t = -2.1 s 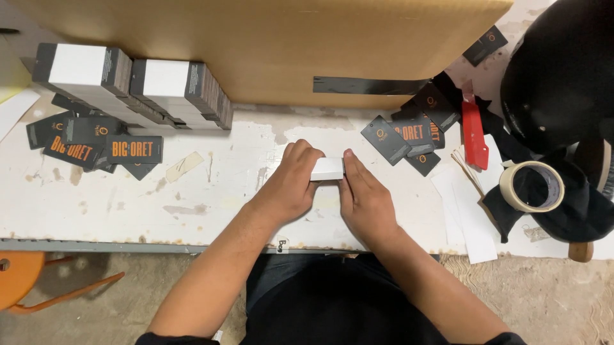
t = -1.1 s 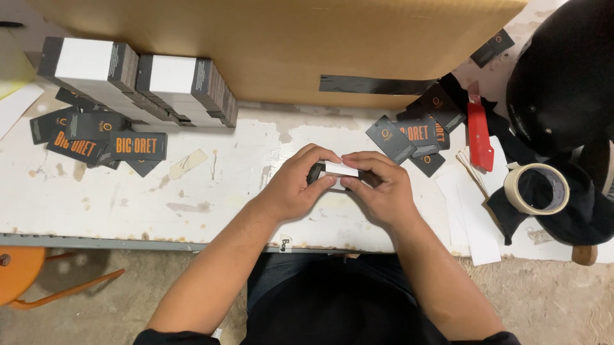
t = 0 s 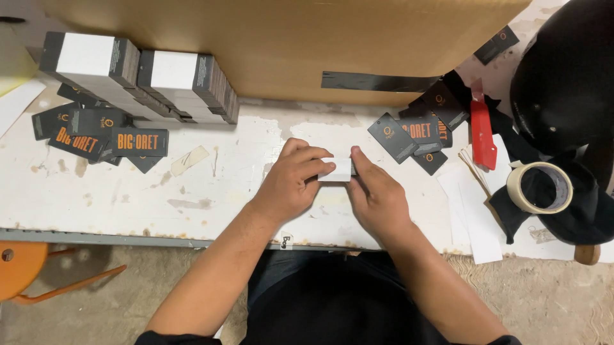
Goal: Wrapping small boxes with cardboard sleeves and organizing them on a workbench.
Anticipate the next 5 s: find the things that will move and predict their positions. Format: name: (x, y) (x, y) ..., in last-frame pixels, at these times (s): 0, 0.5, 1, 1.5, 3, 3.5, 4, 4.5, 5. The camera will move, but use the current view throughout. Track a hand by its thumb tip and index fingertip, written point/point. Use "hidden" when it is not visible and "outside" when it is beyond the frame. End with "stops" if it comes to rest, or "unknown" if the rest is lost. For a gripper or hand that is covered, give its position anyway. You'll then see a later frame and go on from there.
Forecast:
left hand: (318, 168)/(333, 175) (318, 161)/(336, 167) (318, 162)/(336, 168) (321, 166)/(332, 165) (316, 170)/(327, 156) (315, 162)/(325, 154) (318, 165)/(328, 169) stops
right hand: (352, 178)/(356, 152) (351, 174)/(356, 146) (355, 173)/(353, 157) (353, 173)/(359, 157) (338, 170)/(338, 164) (337, 170)/(335, 168) (337, 169)/(335, 171) (336, 169)/(337, 171) (340, 164)/(337, 169)

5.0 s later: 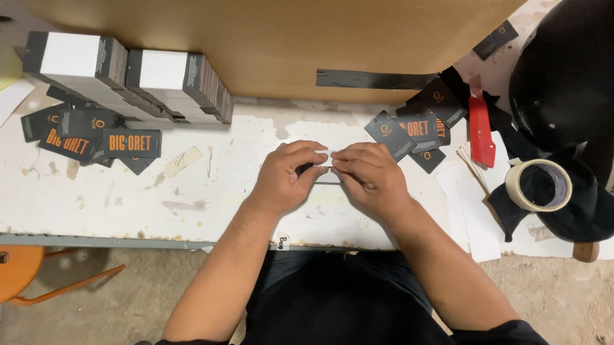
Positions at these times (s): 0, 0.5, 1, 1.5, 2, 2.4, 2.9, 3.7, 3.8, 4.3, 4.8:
right hand: (337, 165)/(334, 170) (337, 157)/(336, 157) (327, 173)/(333, 161) (328, 171)/(333, 161) (330, 169)/(334, 148) (331, 167)/(333, 152) (332, 164)/(334, 154) (334, 161)/(332, 154) (334, 165)/(334, 155) (398, 166)/(394, 159) (381, 200)/(381, 190)

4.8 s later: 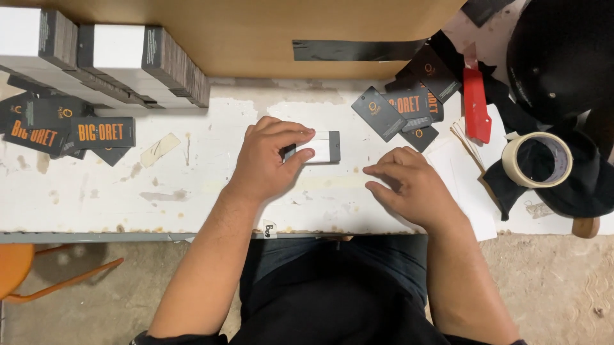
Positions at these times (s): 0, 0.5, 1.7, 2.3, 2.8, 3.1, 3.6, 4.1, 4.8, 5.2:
right hand: (369, 183)/(369, 172) (369, 183)/(372, 177) (374, 186)/(373, 177) (375, 186)/(374, 176) (375, 186)/(374, 178) (374, 184)/(373, 178) (373, 183)/(372, 178) (372, 182)/(374, 178) (375, 178)/(379, 177) (378, 178)/(382, 179)

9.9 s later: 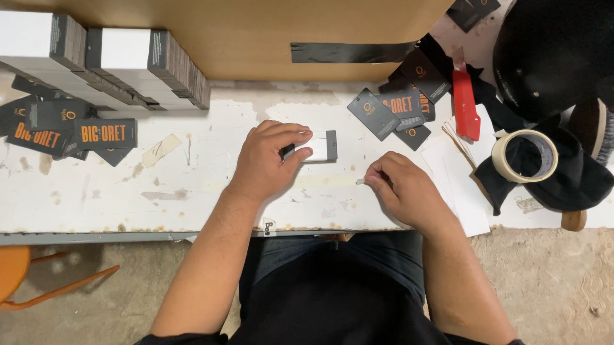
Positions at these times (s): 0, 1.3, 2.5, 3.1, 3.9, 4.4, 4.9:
stack of black cards with white paper sleeve: (309, 147) (304, 149) (304, 149) (305, 148) (306, 143) (305, 133) (315, 146)
small piece of masking tape: (361, 181) (307, 138) (309, 139) (305, 143) hidden hidden hidden
left hand: (311, 146)/(310, 138) (302, 152)/(299, 142) (302, 151)/(300, 146) (304, 150)/(302, 138) (307, 162)/(298, 123) (291, 135)/(279, 104) (323, 154)/(303, 111)
right hand: (369, 177)/(371, 179) (314, 138)/(315, 138) (320, 136)/(317, 131) (315, 148)/(315, 135) (318, 165)/(318, 123) (329, 160)/(326, 129) (296, 187)/(316, 94)

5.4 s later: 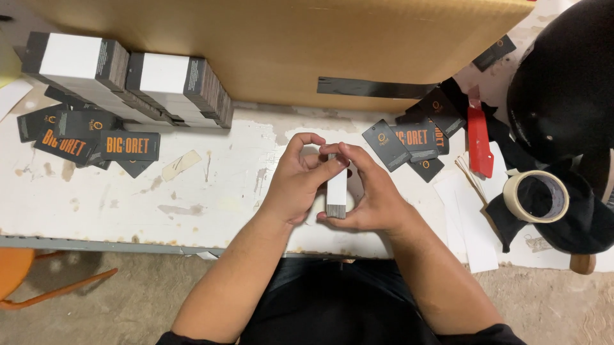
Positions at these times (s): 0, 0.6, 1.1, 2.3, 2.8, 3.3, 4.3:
stack of black cards with white paper sleeve: (337, 186) (336, 183) (327, 187) (144, 69) (149, 62) (143, 61) (139, 64)
left hand: (343, 158)/(326, 143) (339, 205)/(315, 148) (336, 193)/(321, 153) (129, 96)/(95, 88) (126, 85)/(99, 81) (117, 82)/(91, 82) (107, 83)/(78, 65)
right hand: (316, 217)/(339, 140) (314, 209)/(344, 135) (312, 216)/(335, 135) (178, 93)/(176, 57) (175, 79)/(172, 64) (170, 80)/(172, 58) (177, 90)/(133, 64)

